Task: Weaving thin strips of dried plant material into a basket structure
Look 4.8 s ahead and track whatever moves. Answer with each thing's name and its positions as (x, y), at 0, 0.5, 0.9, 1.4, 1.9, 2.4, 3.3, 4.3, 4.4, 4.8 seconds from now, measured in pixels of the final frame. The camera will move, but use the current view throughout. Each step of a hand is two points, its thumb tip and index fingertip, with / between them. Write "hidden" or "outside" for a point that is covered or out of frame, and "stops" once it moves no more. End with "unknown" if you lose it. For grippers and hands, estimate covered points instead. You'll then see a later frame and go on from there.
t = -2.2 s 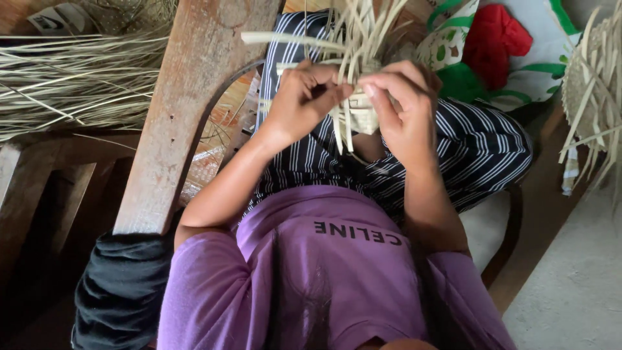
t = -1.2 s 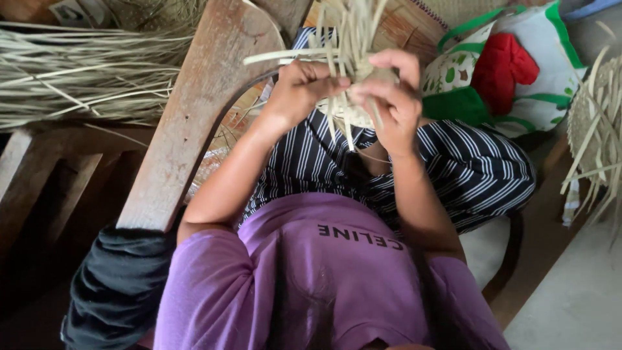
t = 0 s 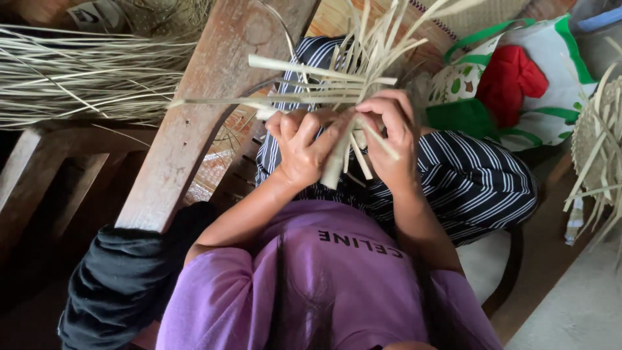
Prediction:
small half-woven straw basket: (358, 109) (354, 102) (344, 105) (346, 109) (342, 111) (343, 114) (350, 125) (350, 120) (353, 118) (350, 110)
left hand: (343, 129)/(351, 116) (337, 81)/(337, 86) (277, 117)/(288, 109) (325, 103)/(322, 113) (329, 115)/(326, 124) (340, 112)/(330, 120) (346, 107)/(342, 125) (343, 149)/(329, 142) (347, 146)/(333, 137) (347, 137)/(344, 131)
right hand: (363, 111)/(362, 111) (344, 113)/(343, 105) (343, 113)/(337, 106) (352, 110)/(343, 101) (351, 116)/(339, 115) (350, 116)/(334, 111) (356, 112)/(353, 114) (349, 145)/(347, 140) (358, 137)/(348, 138) (343, 135)/(344, 132)

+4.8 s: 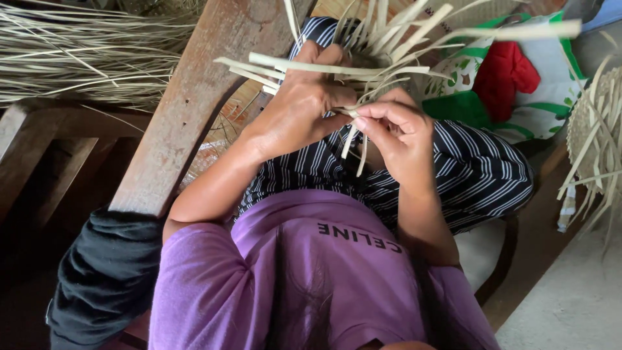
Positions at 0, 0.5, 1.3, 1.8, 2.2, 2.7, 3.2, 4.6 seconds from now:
small half-woven straw basket: (364, 89) (361, 89) (366, 92) (369, 95) (368, 96) (366, 98) (368, 99) (359, 111)
left hand: (360, 118)/(357, 112) (345, 124)/(352, 114) (336, 109)/(339, 115) (343, 115)/(345, 127) (344, 114)/(346, 111) (341, 117)/(344, 120) (347, 107)/(348, 112) (353, 124)/(353, 124)
right hand: (356, 116)/(357, 113) (356, 106)/(363, 109) (374, 105)/(362, 93) (350, 124)/(353, 110) (350, 110)/(349, 106) (348, 116)/(343, 117) (360, 112)/(351, 109) (353, 102)/(367, 113)

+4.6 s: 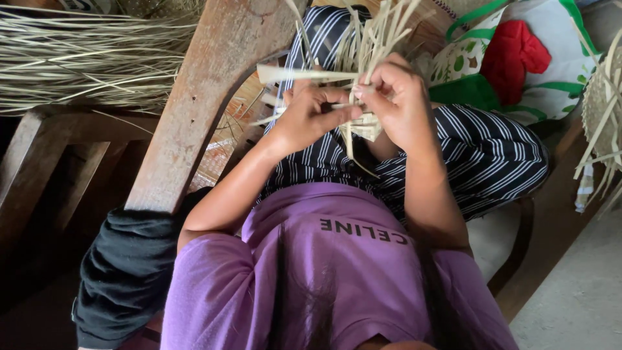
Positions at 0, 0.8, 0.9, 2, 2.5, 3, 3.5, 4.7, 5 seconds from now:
small half-woven straw basket: (363, 97) (359, 102) (357, 102) (356, 102) (374, 33) (375, 19) (365, 41) (402, 44) (389, 48)
left hand: (357, 111)/(357, 111) (338, 106)/(332, 119) (337, 102)/(331, 114) (352, 106)/(349, 99) (359, 60)/(362, 53) (361, 60)/(355, 64) (351, 75)/(349, 67) (349, 80)/(350, 68) (341, 73)/(334, 51)
right hand: (356, 89)/(371, 99) (342, 123)/(337, 125) (343, 124)/(336, 126) (366, 86)/(361, 85) (373, 63)/(368, 60) (374, 63)/(366, 60) (373, 63)/(412, 26) (410, 77)/(417, 74) (401, 66)/(424, 47)

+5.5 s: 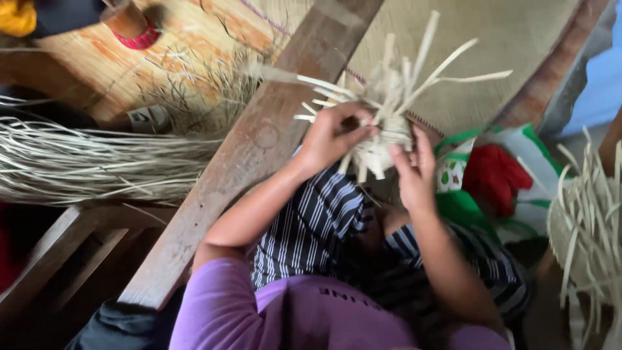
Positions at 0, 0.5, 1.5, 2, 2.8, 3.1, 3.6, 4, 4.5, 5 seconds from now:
small half-woven straw basket: (379, 134) (395, 140) (371, 144) (342, 158) (358, 150) (366, 156) (361, 158) (360, 159) (357, 158) (352, 159)
left hand: (374, 132)/(371, 120) (393, 131)/(383, 120) (366, 148)/(361, 144) (340, 190)/(344, 180) (352, 160)/(336, 156) (316, 153)/(313, 153) (322, 175)/(323, 172) (309, 176)/(308, 171) (303, 173)/(298, 171) (297, 171)/(297, 169)
right hand: (395, 146)/(410, 123) (420, 138)/(425, 136) (395, 160)/(405, 137) (345, 176)/(337, 167) (355, 171)/(355, 169) (359, 166)/(360, 165) (349, 171)/(351, 170) (347, 172)/(348, 171) (343, 174)/(344, 173) (342, 174)/(343, 173)

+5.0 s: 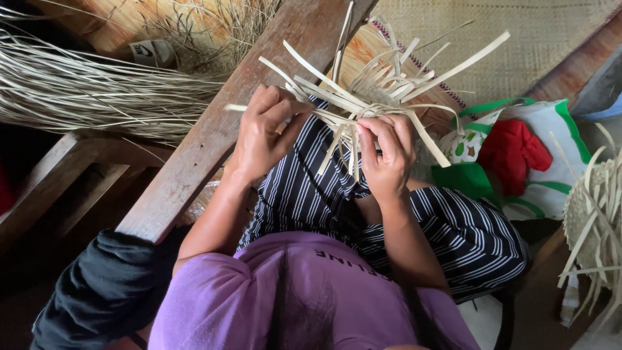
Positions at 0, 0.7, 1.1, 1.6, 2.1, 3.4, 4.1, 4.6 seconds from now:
left hand: (310, 114)/(309, 111) (345, 129)/(345, 118) (341, 132)/(343, 130) (347, 133)/(345, 133) (354, 133)/(351, 135) (357, 145)/(356, 139) (353, 142)/(352, 139) (354, 141)/(351, 144)
right hand: (360, 122)/(361, 121) (358, 126)/(359, 126) (362, 129)/(365, 127) (375, 127)/(374, 124) (344, 152)/(357, 143) (363, 149)/(354, 139) (383, 140)/(388, 137) (351, 151)/(353, 138)

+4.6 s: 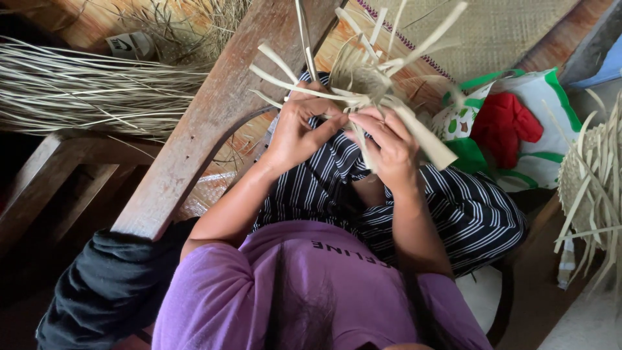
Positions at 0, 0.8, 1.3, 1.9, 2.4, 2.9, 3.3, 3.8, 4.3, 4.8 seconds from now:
small half-woven straw basket: (360, 89) (356, 90) (355, 88) (356, 92) (356, 93) (356, 93) (359, 101) (356, 97) (356, 100) (347, 84)
left hand: (349, 120)/(346, 123) (342, 118)/(344, 121) (336, 117)/(339, 113) (351, 130)/(349, 133) (352, 127)/(353, 126) (342, 115)/(336, 121) (358, 134)/(347, 137) (362, 131)/(359, 134) (358, 136)/(353, 139) (347, 113)/(334, 124)
right hand: (347, 131)/(348, 116) (348, 124)/(343, 123) (348, 127)/(339, 122) (363, 126)/(372, 127) (359, 127)/(358, 129) (345, 136)/(339, 134) (372, 130)/(371, 131) (376, 120)/(376, 115) (363, 125)/(371, 124) (358, 129)/(350, 125)

